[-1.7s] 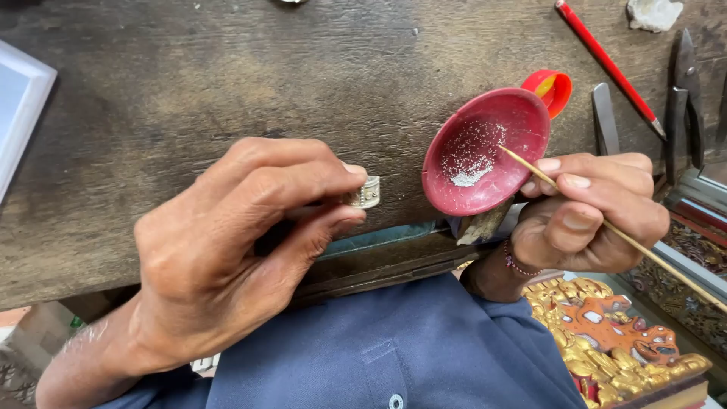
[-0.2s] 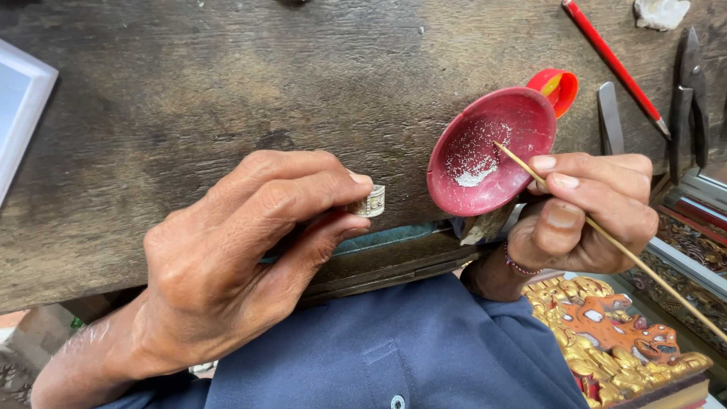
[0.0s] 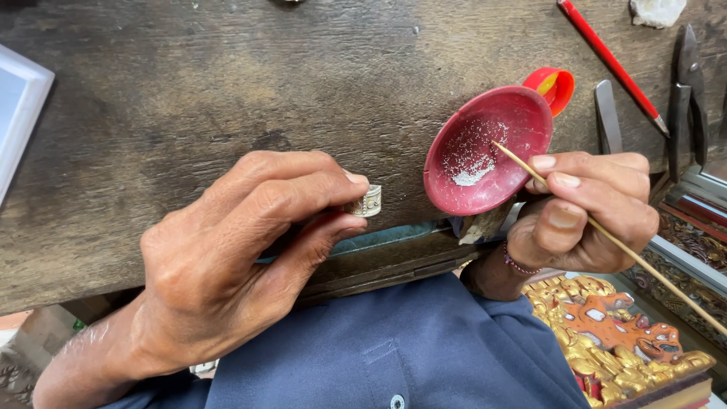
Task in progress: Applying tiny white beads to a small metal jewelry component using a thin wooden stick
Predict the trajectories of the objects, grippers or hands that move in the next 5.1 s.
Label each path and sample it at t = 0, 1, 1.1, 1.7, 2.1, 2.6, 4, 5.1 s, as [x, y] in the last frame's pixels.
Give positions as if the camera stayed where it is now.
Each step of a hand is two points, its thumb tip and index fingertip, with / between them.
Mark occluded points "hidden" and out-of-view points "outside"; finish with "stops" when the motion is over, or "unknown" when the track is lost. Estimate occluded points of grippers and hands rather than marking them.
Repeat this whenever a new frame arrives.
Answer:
patterned silver ring: [368, 201] [370, 201] [371, 201] [369, 200] [368, 200] [368, 201] [409, 247] [414, 249]
thin wooden stick: [609, 236] [604, 237] [605, 238] [607, 238] [603, 237] [600, 236] [625, 266] [581, 282]
left hand: [354, 218]/[355, 190] [356, 218]/[356, 191] [353, 214]/[357, 189] [353, 216]/[357, 188] [351, 215]/[355, 190] [351, 215]/[355, 190] [398, 262]/[400, 232] [408, 256]/[413, 239]
right hand: [574, 207]/[570, 189] [565, 206]/[563, 193] [568, 207]/[562, 192] [570, 201]/[567, 190] [567, 203]/[565, 187] [563, 203]/[562, 189] [595, 262]/[580, 223] [536, 270]/[529, 240]

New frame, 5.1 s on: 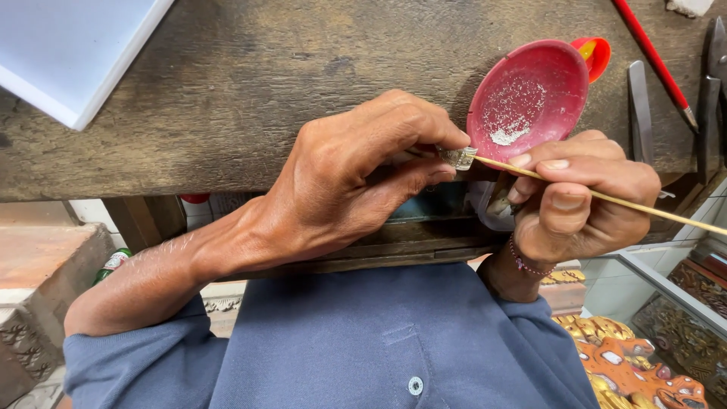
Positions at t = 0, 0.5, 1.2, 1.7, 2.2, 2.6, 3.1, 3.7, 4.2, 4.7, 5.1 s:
thin wooden stick: [613, 200] [612, 198] [611, 193] [608, 191] [606, 190] [606, 191] [610, 187] [609, 186] stops
right hand: [571, 181]/[563, 173] [579, 188]/[564, 171] [579, 192]/[560, 168] [578, 191]/[559, 167] [576, 190]/[561, 168] [579, 191]/[562, 168] [592, 190]/[570, 167] [584, 188]/[559, 166] [586, 192]/[566, 168] [585, 192]/[564, 165] [589, 188]/[571, 164]

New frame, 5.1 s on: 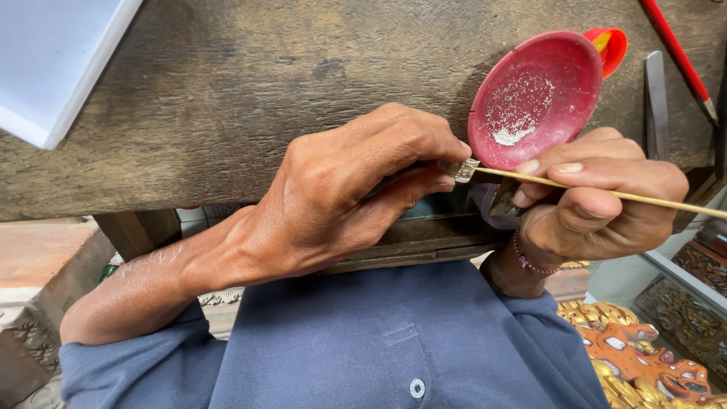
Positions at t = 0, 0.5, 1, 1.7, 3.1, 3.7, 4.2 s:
thin wooden stick: [621, 195] [622, 197] [631, 203] [621, 203] [623, 204] [620, 215] [621, 225]
right hand: [601, 204]/[580, 172] [599, 203]/[579, 173] [617, 205]/[593, 178] [590, 187]/[580, 179] [606, 202]/[586, 181] [597, 211]/[580, 186] [599, 223]/[582, 198]

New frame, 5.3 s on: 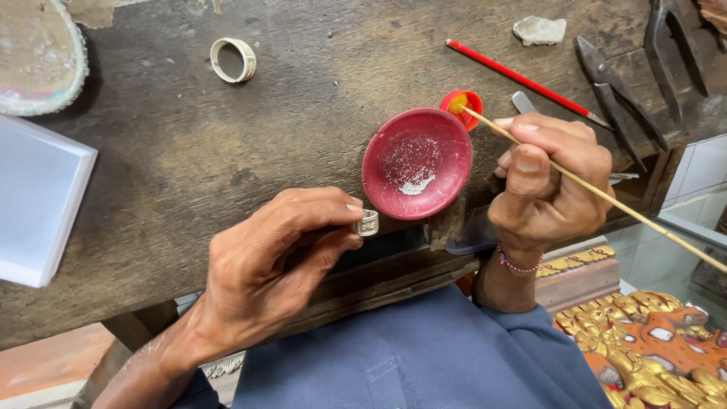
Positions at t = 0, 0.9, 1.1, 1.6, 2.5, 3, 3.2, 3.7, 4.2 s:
patterned silver ring: [366, 223] [361, 222] [367, 217] [351, 232] stops
thin wooden stick: [593, 189] [586, 224] [534, 263] [507, 271] [503, 268] [504, 264] [504, 265] [504, 265] [533, 244]
left hand: [350, 235]/[355, 217] [347, 236]/[351, 214] [347, 226]/[353, 210] [340, 243]/[337, 223] [341, 241]/[339, 222] [341, 241]/[338, 222] [343, 242]/[340, 222] [343, 244]/[343, 220] [337, 243]/[340, 220]
right hand: [534, 147]/[527, 132] [559, 217]/[550, 185] [501, 261]/[501, 227] [454, 254]/[452, 228] [447, 250]/[441, 225] [454, 248]/[449, 224] [452, 247]/[453, 228] [456, 244]/[458, 229] [505, 234]/[502, 212]

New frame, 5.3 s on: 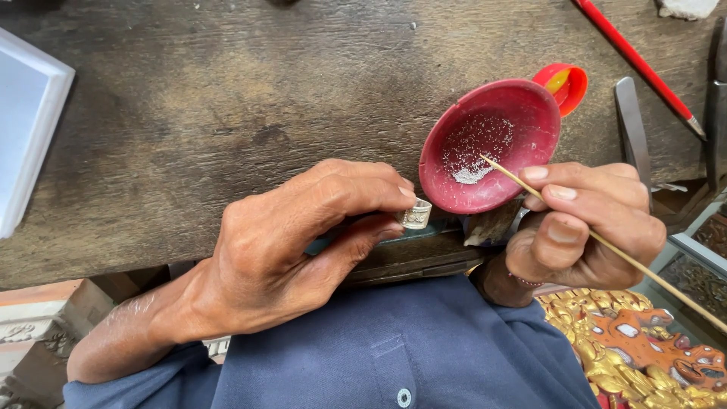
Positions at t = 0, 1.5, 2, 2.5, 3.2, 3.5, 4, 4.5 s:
thin wooden stick: [608, 245] [614, 237] [617, 236] [623, 238] [617, 245] [607, 245] [577, 236] [567, 238]
right hand: [577, 213]/[571, 200] [589, 211]/[580, 194] [599, 216]/[585, 195] [602, 209]/[589, 194] [596, 222]/[585, 202] [588, 224]/[577, 203] [573, 244]/[571, 202] [563, 295]/[567, 226]

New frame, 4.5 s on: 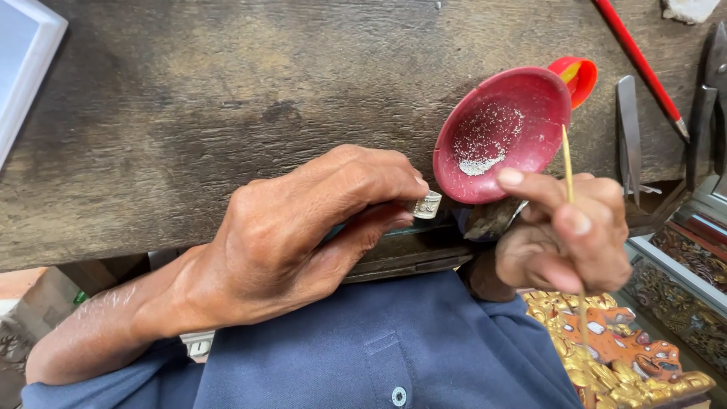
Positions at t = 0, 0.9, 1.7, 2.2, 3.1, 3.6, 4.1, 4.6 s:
thin wooden stick: [574, 227] [620, 249] [631, 243] [625, 237] [628, 229] [625, 225] [623, 223] [618, 224]
right hand: [570, 282]/[574, 215] [592, 216]/[591, 199] [610, 217]/[601, 194] [595, 196]/[602, 192] [603, 203]/[594, 186] [599, 204]/[590, 185] [598, 202]/[585, 185] [588, 200]/[580, 185]

